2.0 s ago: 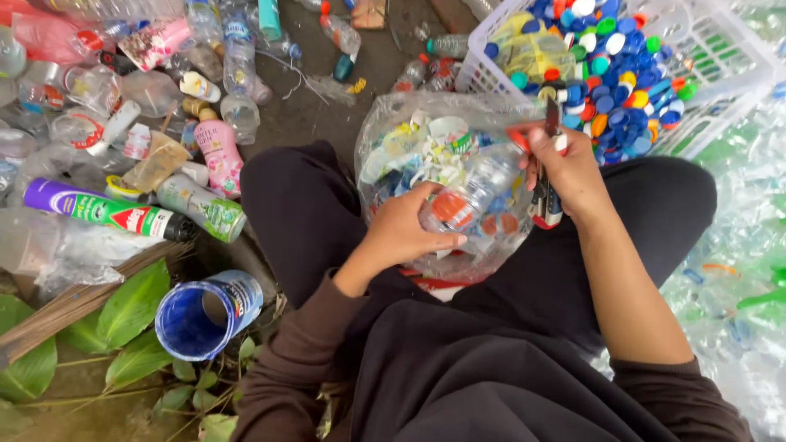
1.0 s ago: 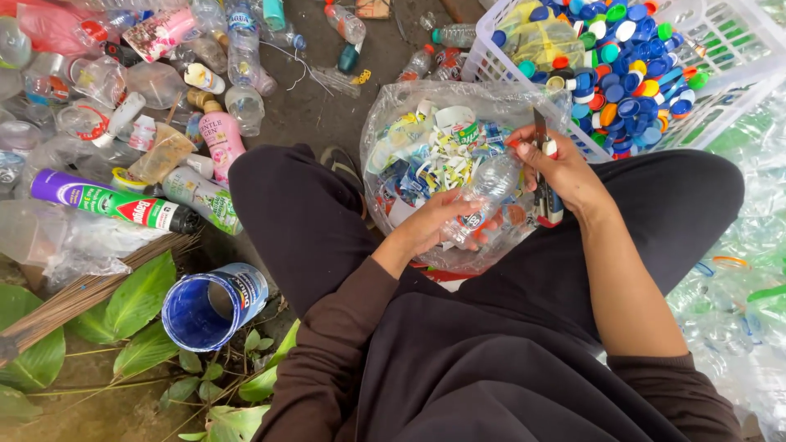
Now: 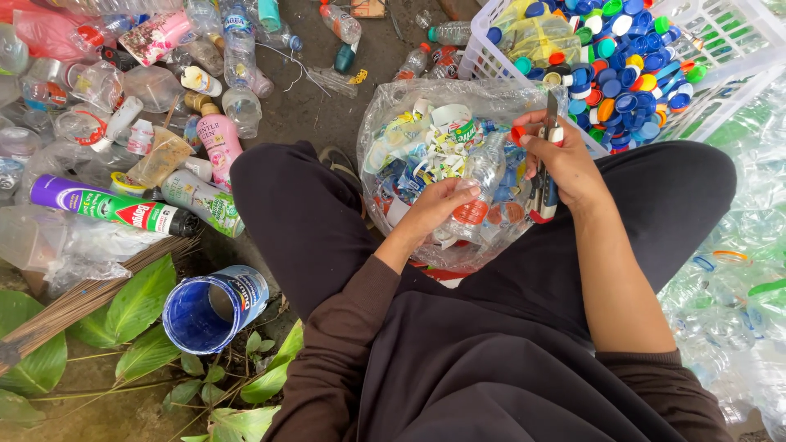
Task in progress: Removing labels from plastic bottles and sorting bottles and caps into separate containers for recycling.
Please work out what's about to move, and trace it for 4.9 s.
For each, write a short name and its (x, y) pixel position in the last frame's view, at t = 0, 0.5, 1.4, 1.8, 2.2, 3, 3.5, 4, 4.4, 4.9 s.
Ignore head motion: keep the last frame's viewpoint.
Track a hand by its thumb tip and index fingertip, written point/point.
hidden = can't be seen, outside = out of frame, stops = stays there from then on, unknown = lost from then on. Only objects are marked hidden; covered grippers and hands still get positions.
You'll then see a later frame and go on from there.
clear plastic bottle with orange label: (479, 182) (452, 160) (433, 153) (444, 154) (446, 151) (439, 145) (432, 138) (431, 134) (428, 130) (421, 130)
red and white utility knife: (547, 162) (532, 168) (594, 137) (536, 158) (495, 177) (500, 192) (489, 198) (475, 203) (492, 211) (500, 224)
red bottle cap: (517, 134) (507, 141) (603, 74) hidden hidden hidden hidden hidden hidden hidden
left hand: (476, 192)/(475, 190) (452, 165)/(452, 160) (435, 160)/(430, 153) (457, 159)/(440, 149) (450, 153)/(445, 149) (437, 146)/(431, 141) (421, 140)/(424, 132) (423, 139)/(423, 128) (423, 142)/(418, 125) (414, 138)/(412, 124)
right hand: (528, 139)/(520, 122) (511, 137)/(511, 127) (630, 81)/(611, 90) (505, 138)/(507, 122) (462, 172)/(462, 153) (484, 157)/(495, 153) (481, 171)/(483, 163) (459, 185)/(470, 175) (473, 187)/(480, 185) (475, 199)/(481, 196)

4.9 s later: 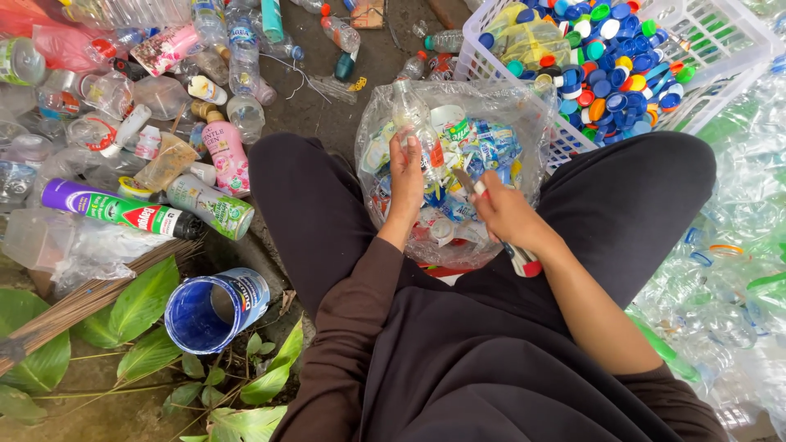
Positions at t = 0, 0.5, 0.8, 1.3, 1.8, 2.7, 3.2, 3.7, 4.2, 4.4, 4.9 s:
clear plastic bottle with orange label: (419, 133) (453, 139) (449, 142) (462, 137) (435, 143) (446, 147) (463, 158) (460, 194) (456, 190) (457, 169) (555, 95)
red and white utility knife: (497, 223) (491, 186) (506, 180) (502, 184) (517, 171) (507, 178) (505, 177) (504, 182) (494, 190) (499, 184) (580, 154)
left hand: (412, 141)/(410, 127) (479, 169)/(444, 141) (468, 160)/(444, 145) (460, 166)/(440, 145) (458, 163)/(434, 151) (449, 153)/(445, 160) (461, 168)/(460, 168) (458, 167)/(452, 158) (449, 158)/(445, 162) (474, 171)/(453, 152) (394, 101)/(363, 73)
right hand: (473, 200)/(479, 197) (474, 171)/(483, 180) (484, 167)/(489, 171) (473, 174)/(485, 176) (496, 159)/(505, 158) (474, 171)/(479, 153) (479, 170)/(485, 152) (471, 178)/(475, 161) (462, 187)/(467, 188) (473, 181)/(473, 181) (578, 123)/(575, 126)

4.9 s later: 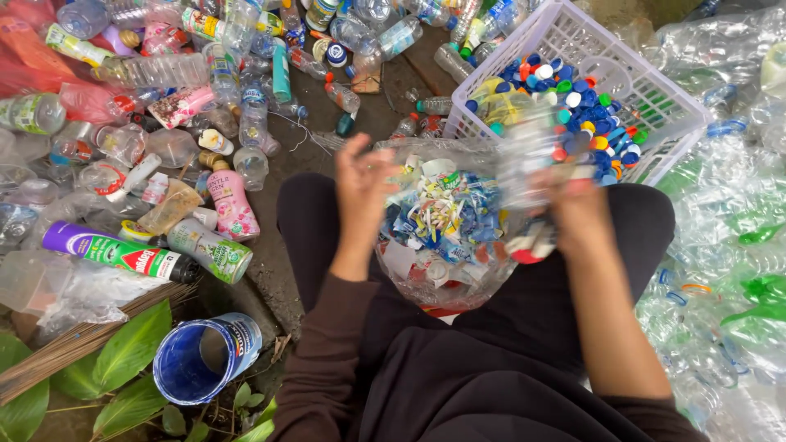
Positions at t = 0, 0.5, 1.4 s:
red and white utility knife: (553, 209) (620, 238) (749, 293)
left hand: (391, 162)/(365, 140) (222, 118)/(221, 108) (283, 132)/(271, 133)

